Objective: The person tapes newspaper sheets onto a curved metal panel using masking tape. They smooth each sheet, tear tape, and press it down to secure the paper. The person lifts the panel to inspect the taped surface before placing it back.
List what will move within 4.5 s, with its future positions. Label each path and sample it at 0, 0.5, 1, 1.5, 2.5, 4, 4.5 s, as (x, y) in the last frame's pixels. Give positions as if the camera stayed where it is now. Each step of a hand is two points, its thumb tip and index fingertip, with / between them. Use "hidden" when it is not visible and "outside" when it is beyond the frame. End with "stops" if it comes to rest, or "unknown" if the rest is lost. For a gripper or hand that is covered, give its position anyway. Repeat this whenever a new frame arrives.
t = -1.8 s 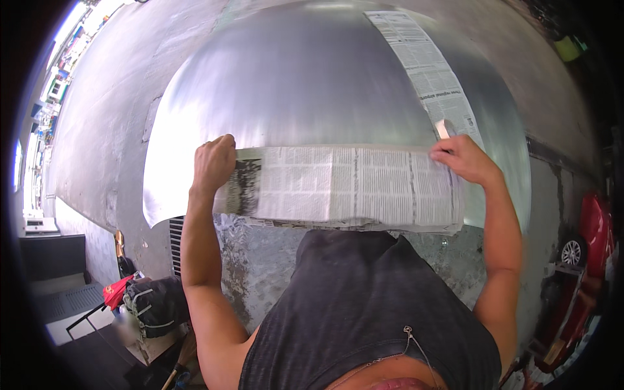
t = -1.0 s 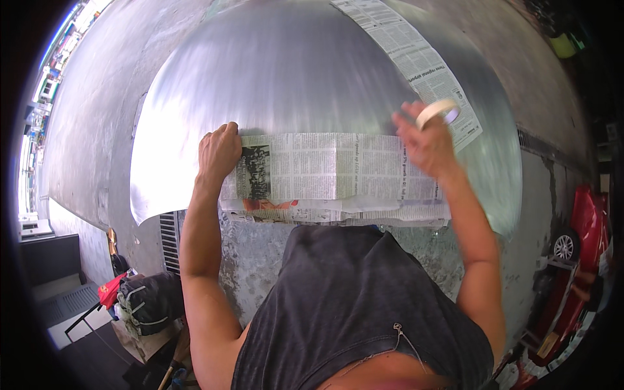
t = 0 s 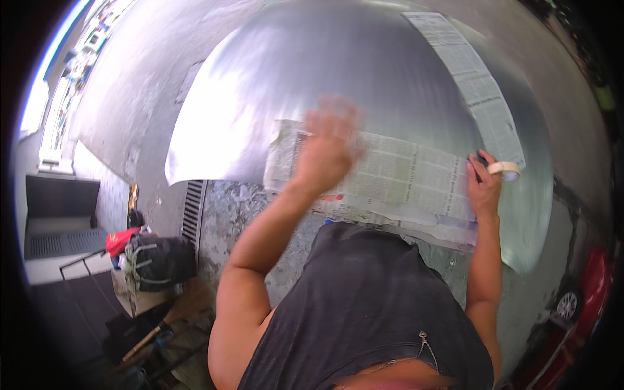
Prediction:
masking tape roll: (504, 171) (426, 148) (534, 183) (429, 118) (411, 108) hidden hidden
left hand: (348, 142)/(346, 108) (385, 182)/(376, 136) (375, 187)/(369, 138) (347, 151)/(311, 119) (366, 124)/(363, 101) (276, 116)/(275, 120) (278, 119)/(261, 121)
right hand: (469, 167)/(471, 158) (392, 166)/(397, 140) (495, 169)/(508, 154) (383, 125)/(395, 92) (402, 145)/(385, 134) (388, 130)/(381, 129) (391, 129)/(381, 122)

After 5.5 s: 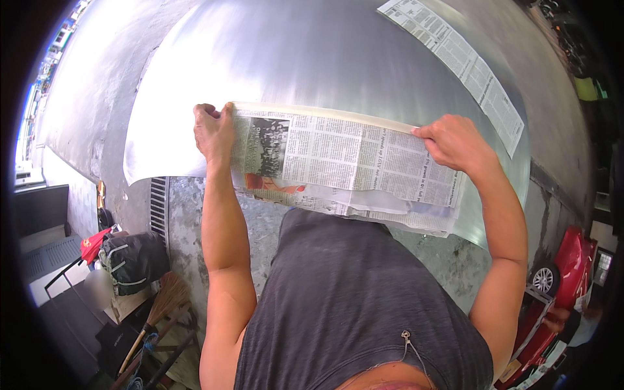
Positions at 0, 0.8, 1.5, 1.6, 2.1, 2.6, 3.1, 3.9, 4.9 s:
left hand: (228, 105)/(212, 111) (332, 134)/(320, 94) (394, 156)/(396, 119) unknown
right hand: (434, 139)/(418, 134) (430, 143)/(430, 147) (493, 158)/(488, 148) (485, 157)/(484, 149) (480, 157)/(482, 158) (476, 155)/(481, 159) (480, 154)/(483, 156) (481, 160)/(479, 158) (469, 153)/(472, 150)

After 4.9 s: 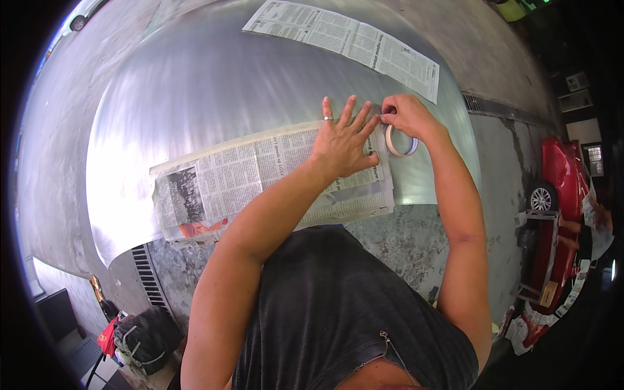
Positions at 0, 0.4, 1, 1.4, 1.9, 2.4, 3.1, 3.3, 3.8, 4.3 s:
masking tape roll: (401, 140) (399, 146) (433, 130) (424, 156) (414, 138) (432, 126) (426, 120) (449, 145) (492, 179) (439, 65)
newspaper sheet with airports headline: (348, 39) (348, 39) (348, 39) (348, 39) (348, 39) (348, 39) (348, 39) (348, 39) (336, 52) (321, 45)
left hand: (375, 154)/(374, 115) (374, 154)/(375, 115) (402, 131)/(402, 98) (438, 146)/(434, 116) (414, 126)/(419, 120) (445, 112)/(450, 107) (428, 104)/(432, 93) (368, 51)/(371, 29) (262, 15)/(245, 7) (244, 18)/(244, 9)
right hand: (384, 119)/(387, 114) (386, 119)/(387, 116) (461, 131)/(462, 119) (447, 139)/(446, 126) (400, 140)/(415, 122) (408, 125)/(440, 106) (427, 127)/(412, 116) (451, 155)/(453, 141) (481, 174)/(483, 162) (388, 62)/(395, 48)

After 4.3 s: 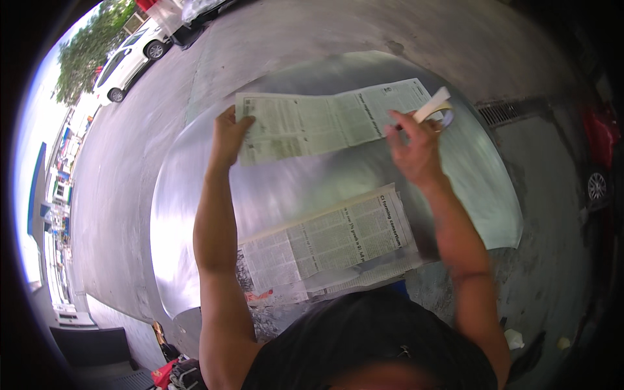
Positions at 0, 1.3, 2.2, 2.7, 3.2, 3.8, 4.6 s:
masking tape roll: (436, 113) (454, 177) (430, 143) (435, 148) (437, 151) (440, 154) (440, 157)
newspaper sheet with airports headline: (331, 121) (314, 175) (294, 176) (296, 175) (297, 173) (299, 174) (299, 179)
left hand: (254, 118)/(252, 107) (285, 198)/(287, 195) (225, 217)/(225, 211) (224, 216)/(223, 216) (229, 214)/(224, 213) (230, 214)/(223, 212) (224, 222)/(221, 218)
right hand: (384, 131)/(389, 112) (418, 204)/(401, 203) (403, 169)/(400, 164) (404, 170)/(408, 166) (404, 169)/(407, 162) (405, 171)/(406, 164) (404, 176)/(408, 171)

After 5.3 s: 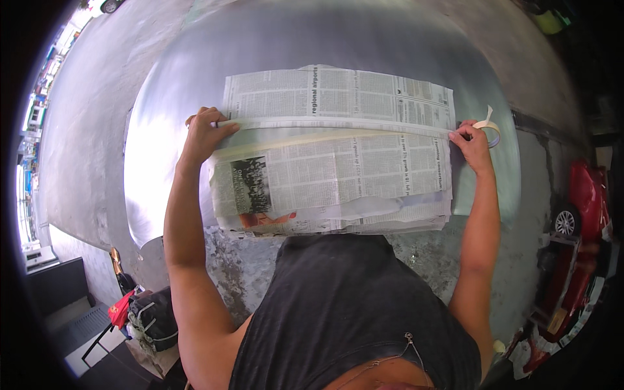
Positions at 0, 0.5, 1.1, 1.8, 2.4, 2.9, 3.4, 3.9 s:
masking tape roll: (487, 133) (491, 126) (500, 119) (466, 103) (425, 93) (428, 90) (454, 131) (503, 93)
newspaper sheet with airports headline: (339, 98) (341, 99) (339, 101) (333, 100) (331, 101) (340, 103) (342, 102) (311, 82)
left hand: (237, 127)/(225, 127) (255, 139)/(277, 122) (330, 163)/(326, 127) (325, 170)/(316, 129) (305, 157)/(284, 117) (243, 142)/(246, 122) (247, 128)/(248, 127) (154, 80)/(151, 75)
right hand: (451, 137)/(455, 136) (453, 133)/(458, 121) (462, 128)/(469, 112) (442, 106)/(435, 84) (383, 91)/(386, 69) (390, 91)/(390, 74) (415, 151)/(415, 139) (461, 115)/(458, 105)

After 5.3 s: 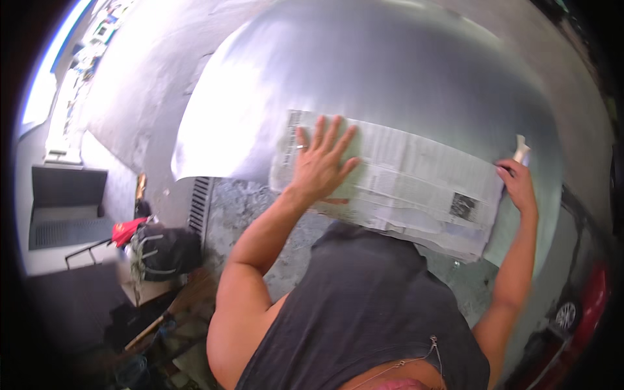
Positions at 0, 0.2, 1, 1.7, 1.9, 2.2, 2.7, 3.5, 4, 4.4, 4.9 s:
masking tape roll: (522, 155) (521, 158) (419, 94) (487, 120) (488, 119) (481, 110) (436, 119) hidden hidden hidden hidden
newspaper sheet with airports headline: (392, 168) (406, 168) (398, 171) (393, 168) (378, 169) (387, 166) (357, 177) stops
left hand: (357, 160)/(351, 127) (351, 160)/(348, 127) (347, 165)/(343, 123) (394, 163)/(373, 116) (346, 140)/(312, 110) (333, 134)/(295, 110) (354, 104)/(343, 90) (287, 101)/(286, 99) (290, 105)/(290, 103) (294, 107)/(281, 102) (293, 109)/(247, 103)
right hand: (497, 168)/(496, 165) (497, 175)/(496, 170) (391, 107)/(389, 84) (441, 116)/(452, 98) (444, 118)/(453, 101) (449, 118)/(446, 100) (434, 141)/(446, 88) (406, 128)/(392, 123) (404, 126)/(391, 122) (404, 126)/(390, 121) (455, 146)/(442, 136)

